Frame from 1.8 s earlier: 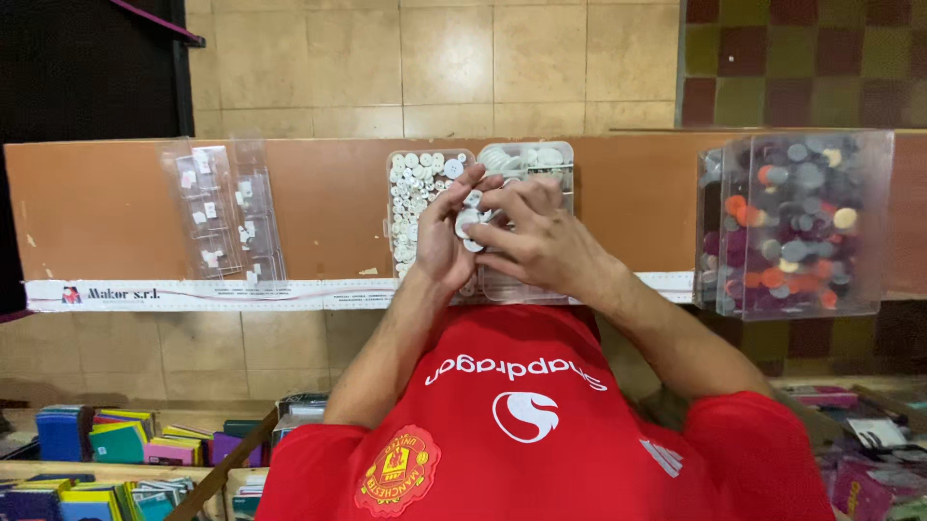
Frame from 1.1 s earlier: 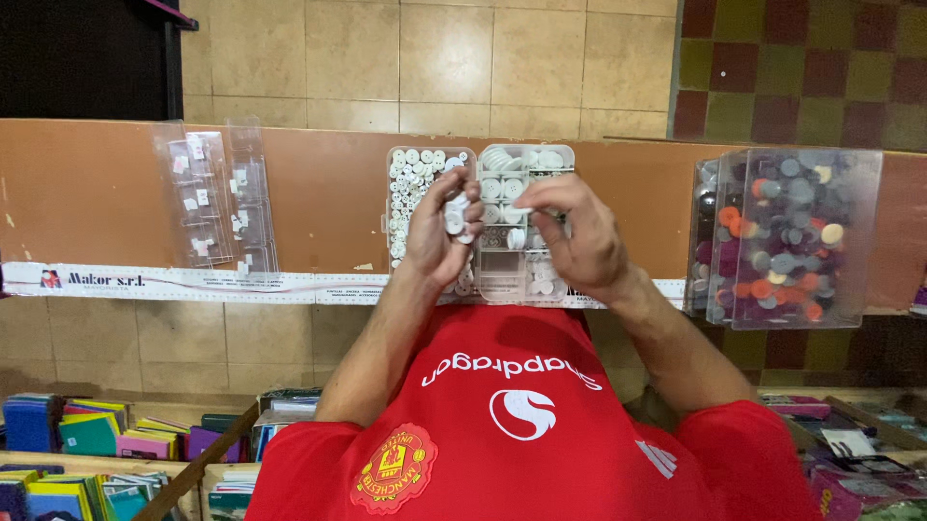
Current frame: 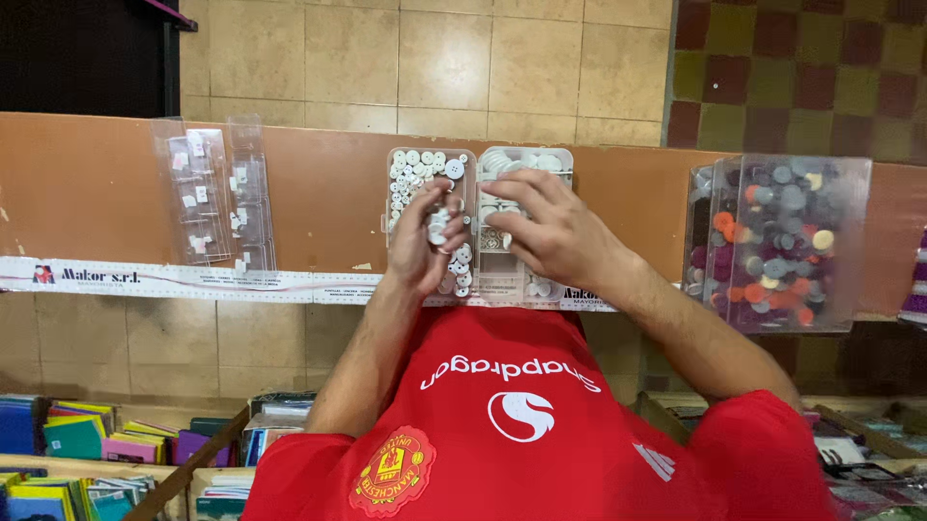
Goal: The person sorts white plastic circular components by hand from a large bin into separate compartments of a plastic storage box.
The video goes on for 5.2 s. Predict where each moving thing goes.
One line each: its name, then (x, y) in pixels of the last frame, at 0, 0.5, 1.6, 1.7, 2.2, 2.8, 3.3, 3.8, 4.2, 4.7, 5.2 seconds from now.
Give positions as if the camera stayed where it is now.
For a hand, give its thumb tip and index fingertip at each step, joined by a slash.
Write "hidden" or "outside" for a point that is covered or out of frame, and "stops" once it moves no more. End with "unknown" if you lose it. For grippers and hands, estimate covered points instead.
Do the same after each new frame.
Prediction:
handful of white buttons: (439, 224) (475, 228) (433, 211) (438, 212) (469, 208) (473, 204) (464, 200) (426, 194) (471, 208) (456, 189) (427, 191)
left hand: (437, 188)/(451, 181) (474, 187)/(487, 190) (418, 175)/(432, 180) (421, 176)/(436, 178) (459, 174)/(474, 172) (476, 185)/(488, 174) (455, 173)/(471, 167) (404, 164)/(429, 163) (452, 175)/(481, 176) (442, 166)/(466, 162) (411, 167)/(434, 164)
right hand: (501, 230)/(491, 225) (475, 246)/(476, 227) (498, 242)/(505, 240) (498, 233)/(499, 228) (497, 230)/(493, 217) (488, 211)/(487, 205) (512, 222)/(506, 214) (497, 239)/(502, 236) (484, 225)/(478, 204) (510, 207)/(500, 200) (505, 226)/(498, 226)

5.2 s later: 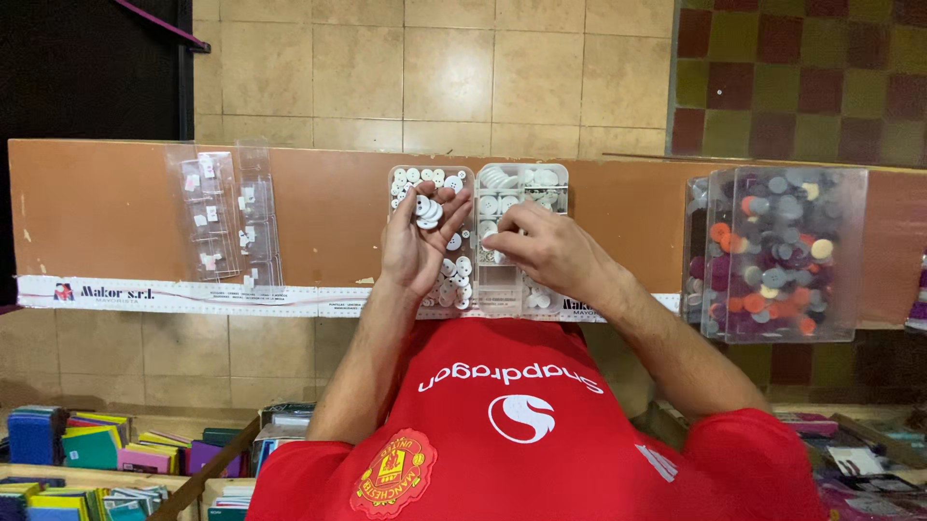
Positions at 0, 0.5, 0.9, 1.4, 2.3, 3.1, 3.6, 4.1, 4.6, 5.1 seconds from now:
handful of white buttons: (427, 211) (429, 215) (463, 215) (475, 220) (441, 210) (436, 220) (469, 240) (471, 238) (425, 218) (436, 221)
white two-hole button: hidden hidden hidden hidden hidden hidden hidden (474, 225) (425, 207) (436, 210)
left hand: (411, 188)/(433, 185) (413, 191)/(436, 187) (450, 192)/(477, 185) (467, 196)/(493, 187) (427, 187)/(453, 180) (423, 197)/(449, 189) (463, 205)/(491, 198) (465, 207)/(497, 197) (415, 191)/(445, 181) (422, 192)/(455, 180)
right hand: (501, 245)/(494, 245) (498, 261)/(499, 254) (483, 235)/(476, 218) (490, 220)/(480, 208) (494, 249)/(497, 248) (509, 258)/(504, 246) (472, 236)/(475, 226) (488, 223)/(491, 227) (495, 241)/(494, 240) (491, 250)/(489, 245)

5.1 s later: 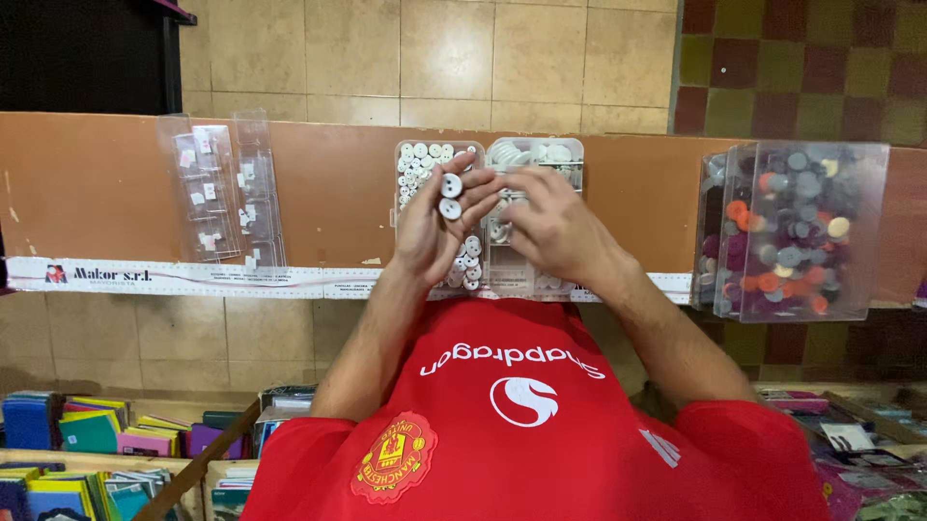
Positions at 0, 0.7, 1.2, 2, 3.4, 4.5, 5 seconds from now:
handful of white buttons: (450, 197) (491, 221) (432, 206) (435, 199) (500, 217) hidden hidden
white two-hole button: (450, 185) (495, 201) (549, 205) (505, 220) hidden hidden hidden
left hand: (436, 166)/(470, 153) (484, 179)/(513, 176) (425, 160)/(445, 156) (439, 199)/(436, 141) (476, 182)/(508, 158) (351, 211)/(357, 199) (396, 211)/(398, 199)
right hand: (509, 227)/(506, 221) (497, 224)/(499, 195) (554, 207)/(550, 198) (515, 228)/(506, 224) (510, 225)/(498, 215) (502, 254)/(502, 243) (502, 251)/(497, 235)

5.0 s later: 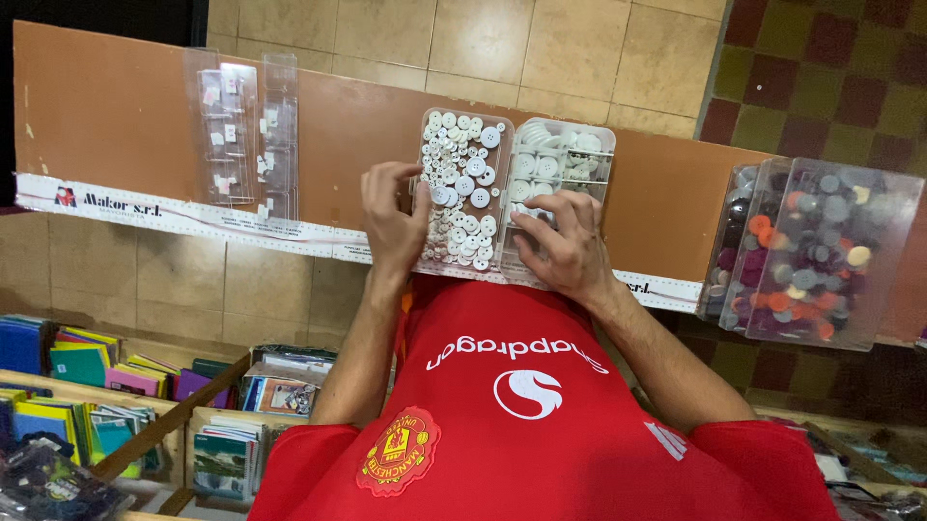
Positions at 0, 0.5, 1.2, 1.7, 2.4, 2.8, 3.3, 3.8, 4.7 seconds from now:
few medium white buttons: hidden hidden hidden (505, 198) (526, 214) (493, 225) (523, 205) (531, 210) hidden
left hand: (417, 179)/(420, 167) (487, 181)/(488, 176) (468, 190)/(479, 177) (496, 199)/(496, 198) (527, 220)/(526, 226) (481, 224)/(497, 212) (496, 232)/(517, 204) (471, 201)/(484, 172) (380, 168)/(378, 146)
right hand: (518, 233)/(515, 216) (531, 221)/(535, 206) (541, 219)/(548, 208) (538, 223)/(545, 208) (527, 228)/(541, 197) (520, 221)/(527, 209) (519, 222)/(521, 212) (526, 226)/(528, 215) (516, 225)/(536, 224)

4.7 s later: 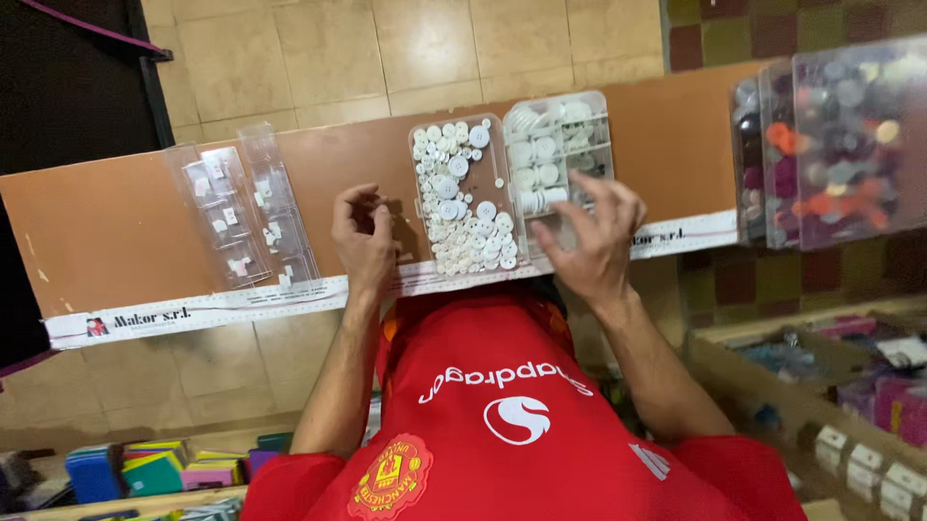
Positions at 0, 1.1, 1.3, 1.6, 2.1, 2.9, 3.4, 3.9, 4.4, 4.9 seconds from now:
left hand: (383, 206)/(375, 185) (426, 191)/(411, 169) (424, 198)/(415, 173) (425, 198)/(419, 175) (425, 199)/(418, 177) (424, 197)/(419, 175) (419, 193)/(414, 173) (398, 199)/(401, 186) (409, 202)/(415, 189) (442, 217)/(436, 205)
right hand: (532, 218)/(551, 210) (520, 222)/(535, 212) (527, 216)/(539, 214) (555, 217)/(569, 208) (516, 221)/(528, 217) (558, 213)/(569, 211) (510, 224)/(513, 205) (481, 243)/(478, 220) (466, 229)/(466, 206) (455, 218)/(465, 199)

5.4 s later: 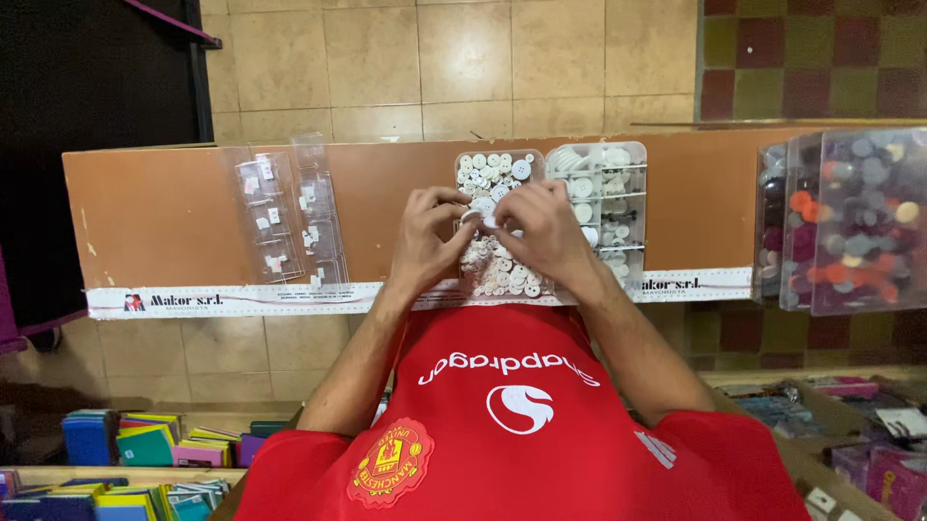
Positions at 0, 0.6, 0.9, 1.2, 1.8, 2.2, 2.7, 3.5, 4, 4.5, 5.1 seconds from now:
bunch of large white buttons: (485, 213) (488, 221) (493, 221) (493, 245) (445, 212) (457, 223) (447, 222) (465, 225) (456, 216) (452, 231) (457, 230)
left hand: (477, 224)/(472, 223) (488, 230)/(508, 233) (489, 232)/(513, 241) (486, 230)/(511, 248) (433, 203)/(457, 195) (444, 211)/(464, 200) (432, 211)/(446, 198) (460, 208)/(473, 193) (436, 200)/(459, 180) (438, 200)/(459, 203) (442, 206)/(464, 197)
right hand: (491, 234)/(498, 225) (493, 229)/(488, 232) (495, 235)/(495, 236) (490, 249)/(497, 248) (494, 209)/(501, 184) (489, 222)/(488, 202) (484, 217)/(497, 210) (508, 206)/(508, 190) (520, 179)/(524, 182) (500, 191)/(511, 168) (516, 179)/(523, 165)

